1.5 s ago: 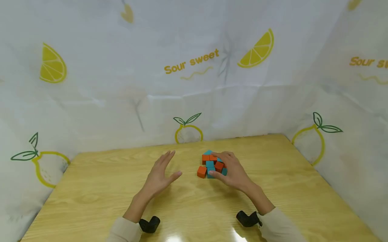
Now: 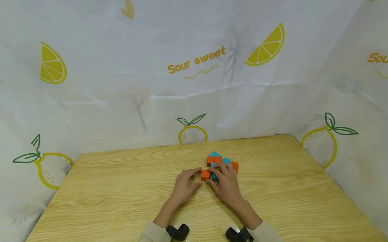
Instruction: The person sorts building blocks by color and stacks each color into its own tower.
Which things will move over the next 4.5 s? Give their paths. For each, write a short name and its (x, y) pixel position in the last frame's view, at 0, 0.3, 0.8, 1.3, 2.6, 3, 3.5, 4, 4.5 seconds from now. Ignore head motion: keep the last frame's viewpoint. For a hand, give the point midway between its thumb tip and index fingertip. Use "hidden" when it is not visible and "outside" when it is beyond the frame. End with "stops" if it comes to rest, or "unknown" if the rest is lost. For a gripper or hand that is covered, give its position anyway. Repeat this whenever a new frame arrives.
orange cube block: (206, 175) (205, 176) (202, 176) (190, 180) (174, 182) stops
left hand: (206, 176) (207, 176) (205, 177) (193, 182) (177, 184) stops
right hand: (211, 176) (210, 178) (207, 178) (195, 182) (181, 183) (181, 183) (189, 177) (212, 167) (230, 165)

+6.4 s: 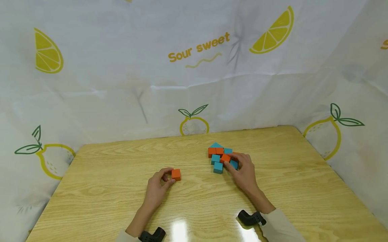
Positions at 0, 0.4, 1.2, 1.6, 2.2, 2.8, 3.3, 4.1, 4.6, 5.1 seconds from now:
orange cube block: (226, 159) (227, 156) (202, 165) (189, 173) (185, 174) stops
right hand: (231, 160) (233, 157) (208, 166) (194, 173) (189, 174) (189, 174) (189, 174) (200, 161) (221, 149) (225, 151)

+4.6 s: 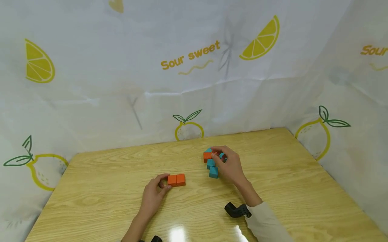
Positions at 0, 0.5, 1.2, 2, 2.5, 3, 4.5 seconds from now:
orange cube block: (215, 155) (215, 155) (215, 155) (215, 156) (216, 156) (216, 154) (185, 165)
right hand: (216, 153) (220, 155) (220, 155) (220, 157) (220, 158) (221, 155) (189, 166)

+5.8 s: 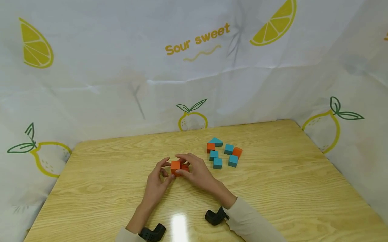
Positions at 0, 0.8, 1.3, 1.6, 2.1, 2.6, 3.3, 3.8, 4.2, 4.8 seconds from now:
right hand: (180, 164) (181, 164) (181, 164) (181, 163) (183, 163) (196, 151) (213, 145) (211, 147) (208, 150) (208, 150)

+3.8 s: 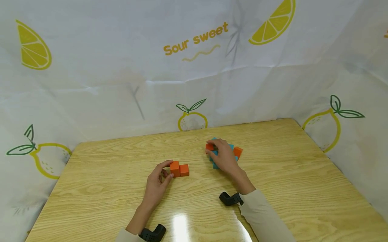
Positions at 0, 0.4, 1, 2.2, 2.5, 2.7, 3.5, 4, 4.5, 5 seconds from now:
orange cube block: (210, 147) (206, 149) (205, 151) (201, 153) (199, 152) (197, 153) (189, 160) (185, 164) stops
right hand: (211, 147) (208, 150) (207, 150) (206, 153) (203, 153) (201, 154) (194, 161) (190, 165) stops

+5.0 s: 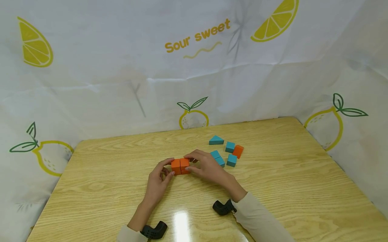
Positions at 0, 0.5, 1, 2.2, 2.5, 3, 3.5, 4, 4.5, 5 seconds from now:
right hand: (189, 165) (189, 164) (189, 163) (227, 141) (235, 140) (243, 144) (242, 150) (242, 152) (242, 153) (243, 148)

